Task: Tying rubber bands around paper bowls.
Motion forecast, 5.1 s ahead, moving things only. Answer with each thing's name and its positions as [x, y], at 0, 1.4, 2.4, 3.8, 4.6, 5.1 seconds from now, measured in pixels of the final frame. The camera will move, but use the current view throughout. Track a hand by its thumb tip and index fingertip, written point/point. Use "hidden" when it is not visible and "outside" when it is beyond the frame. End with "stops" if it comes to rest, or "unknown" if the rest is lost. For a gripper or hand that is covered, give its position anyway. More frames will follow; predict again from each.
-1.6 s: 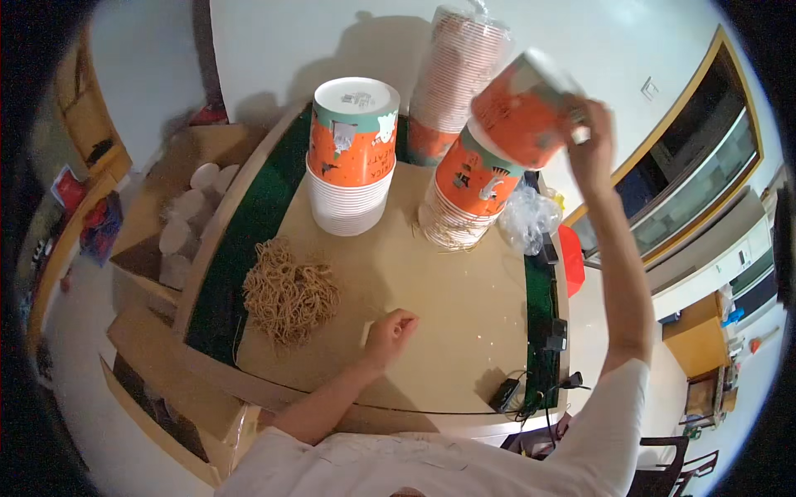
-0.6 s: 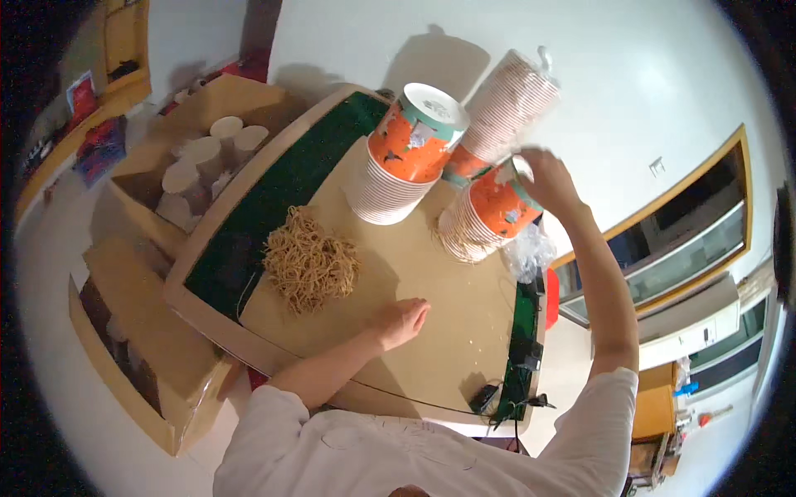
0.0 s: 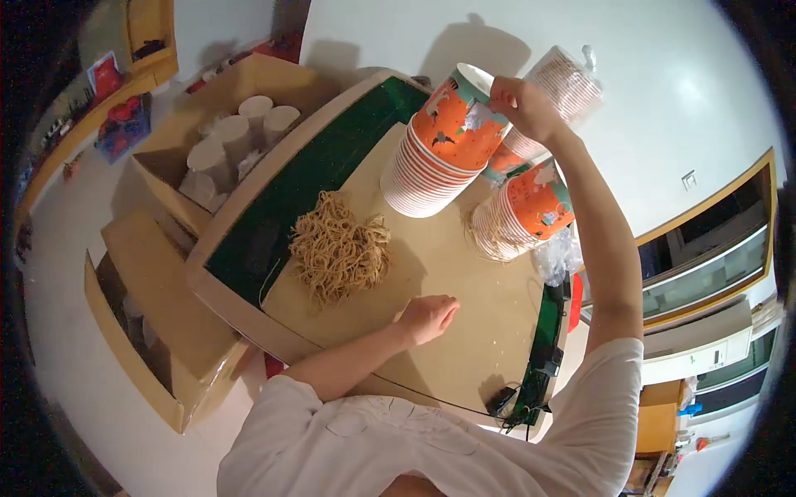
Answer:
orange paper bowl: [461, 117] [463, 301] [516, 297] [506, 334] stops
orange paper bowl: hidden [411, 262] [457, 250] [444, 260] stops
piece of tan twine: hidden hidden hidden [274, 245] [427, 350] [422, 332]
left hand: [452, 311]/[453, 308] [414, 290]/[415, 288] [461, 277]/[463, 266] [272, 243]/[270, 244] [425, 349]/[432, 327] [413, 286]/[423, 284]
right hand: [495, 106]/[500, 100] [476, 332]/[478, 334] [516, 336]/[512, 327] [429, 395]/[427, 390] [412, 364]/[427, 334] [432, 337]/[431, 339]

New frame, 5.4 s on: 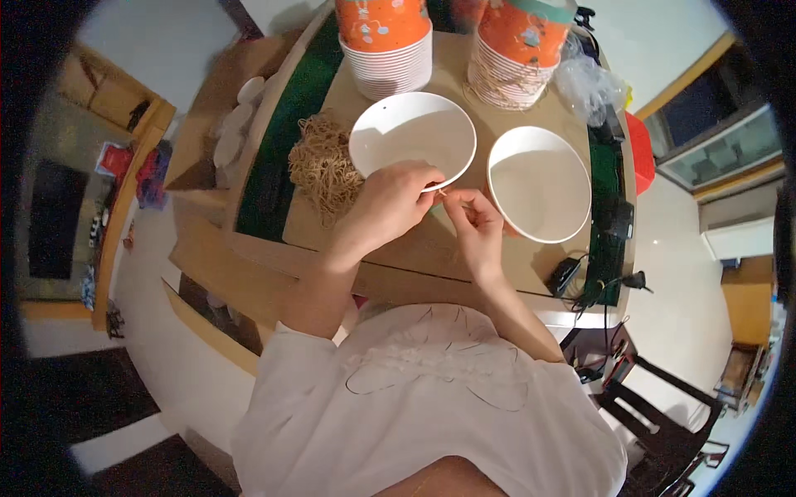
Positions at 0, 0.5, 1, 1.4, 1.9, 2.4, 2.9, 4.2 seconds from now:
orange paper bowl: [413, 143] [414, 153] [413, 152] [415, 151] [413, 152] [407, 166] [398, 167] [418, 154]
piece of tan twine: [442, 194] [444, 204] [446, 199] [447, 196] [447, 178] [442, 186] [447, 184] [435, 194]
left hand: [430, 193]/[438, 180] [431, 205]/[442, 191] [430, 204]/[441, 187] [439, 201]/[445, 187] [440, 172]/[436, 171] [442, 172]/[446, 177] [445, 175]/[445, 173] [416, 203]/[417, 199]
right hand: [449, 200]/[445, 199] [452, 210]/[449, 211] [449, 204]/[446, 206] [450, 200]/[447, 204] [453, 223]/[453, 214] [440, 250]/[433, 234] [460, 193]/[458, 184] [460, 181]/[460, 177]

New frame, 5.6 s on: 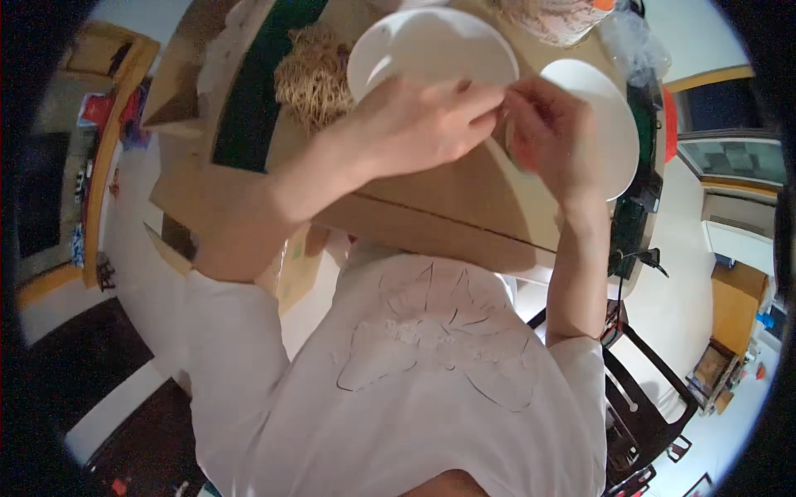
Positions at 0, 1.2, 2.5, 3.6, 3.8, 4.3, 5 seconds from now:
orange paper bowl: [432, 65] [433, 73] [429, 70] [432, 87] [422, 108] stops
piece of tan twine: [504, 99] [490, 116] [481, 121] [482, 105] [484, 106] [476, 103] [491, 131]
left hand: [481, 123]/[478, 114] [491, 100]/[486, 114] [478, 128]/[479, 120] [474, 104]/[475, 99] [473, 101]/[471, 98] [464, 88]/[454, 85] [481, 119]/[473, 111]
right hand: [506, 97]/[502, 103] [505, 116]/[498, 107] [489, 126]/[492, 124] [480, 122]/[485, 119] [483, 117]/[486, 117] [484, 126]/[486, 125] [497, 138]/[502, 130]

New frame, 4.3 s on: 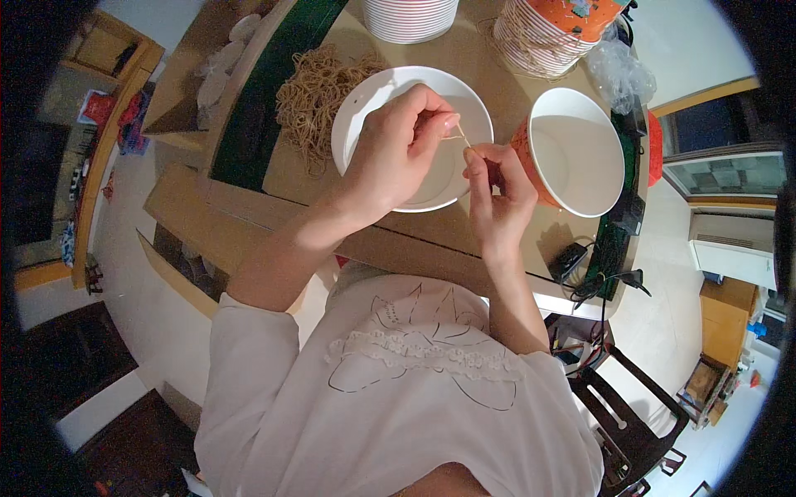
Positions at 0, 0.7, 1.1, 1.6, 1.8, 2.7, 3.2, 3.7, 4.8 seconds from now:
orange paper bowl: [413, 138] [414, 135] [399, 116] [433, 154] [418, 160] [437, 145] [443, 144] stops
piece of tan twine: [464, 135] [476, 162] [498, 162] [479, 148] [438, 148] [381, 157] [376, 188] [396, 214] [382, 149]
left hand: [453, 122]/[445, 119] [467, 151]/[460, 143] [496, 144]/[492, 145] [454, 92]/[452, 97] [382, 102]/[376, 95] [345, 224]/[354, 226] [357, 214]/[385, 212] [366, 209]/[379, 205] [445, 220]/[434, 219]
right hand: [471, 156]/[473, 156] [482, 168]/[487, 161] [488, 181]/[489, 174] [467, 199]/[481, 195] [475, 200]/[479, 185] [455, 160]/[442, 128] [416, 264]/[409, 255] [542, 237]/[535, 218] [457, 234]/[461, 232]

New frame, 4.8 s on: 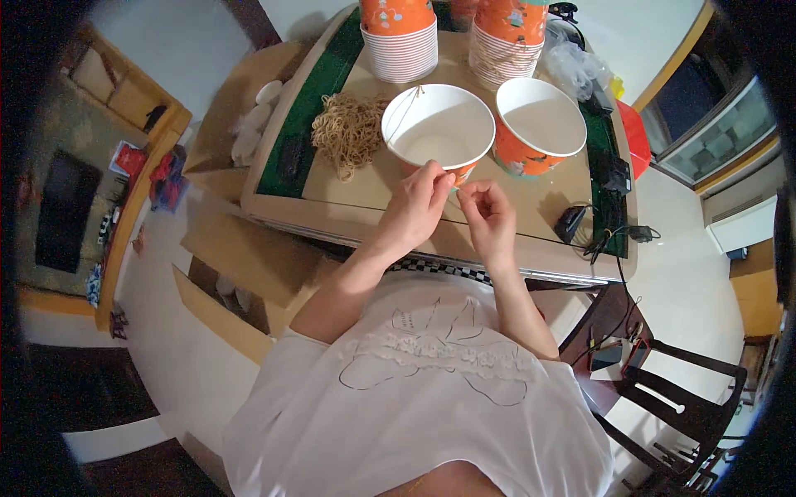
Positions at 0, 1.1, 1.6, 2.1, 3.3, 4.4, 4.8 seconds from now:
orange paper bowl: [438, 132] [435, 130] [413, 145] [414, 150] [446, 122] [426, 121] [419, 144]
piece of tan twine: [394, 134] [400, 116] [378, 127] [378, 142] [420, 96] [394, 101] [386, 122]
left hand: [448, 180]/[441, 184] [442, 158]/[454, 159] [447, 161]/[450, 164] [447, 139]/[448, 142] [447, 154]/[445, 146] [439, 145]/[440, 146] [454, 163]/[455, 154]
right hand: [461, 195]/[464, 193] [459, 179]/[459, 179] [460, 176]/[462, 174] [462, 145]/[466, 139] [453, 168]/[449, 160] [466, 138]/[463, 137] [464, 153]/[460, 149]

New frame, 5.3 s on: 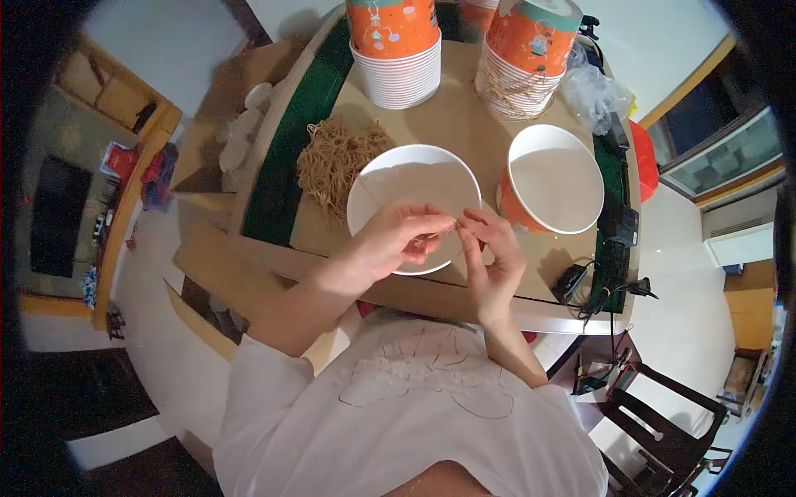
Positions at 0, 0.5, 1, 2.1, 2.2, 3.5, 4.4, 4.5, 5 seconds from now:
orange paper bowl: [414, 206] [408, 208] [406, 213] [406, 216] [407, 216] [421, 261] [440, 268] [435, 268] [496, 46]
piece of tan twine: [379, 205] [363, 203] [363, 209] [363, 212] [363, 213] [474, 180] [371, 276] [368, 274] [489, 45]
left hand: [448, 221]/[448, 229] [447, 229]/[446, 223] [441, 233]/[446, 223] [443, 215]/[438, 209] [446, 217]/[442, 212] [452, 148]/[447, 144] [383, 253]/[389, 250] [388, 246]/[395, 248] [386, 37]/[392, 9]
right hand: [462, 236]/[462, 223] [460, 241]/[460, 219] [457, 236]/[458, 230] [456, 237]/[460, 231] [457, 236]/[461, 229] [485, 245]/[497, 212] [500, 252]/[500, 233] [494, 255]/[493, 240] [597, 89]/[588, 46]

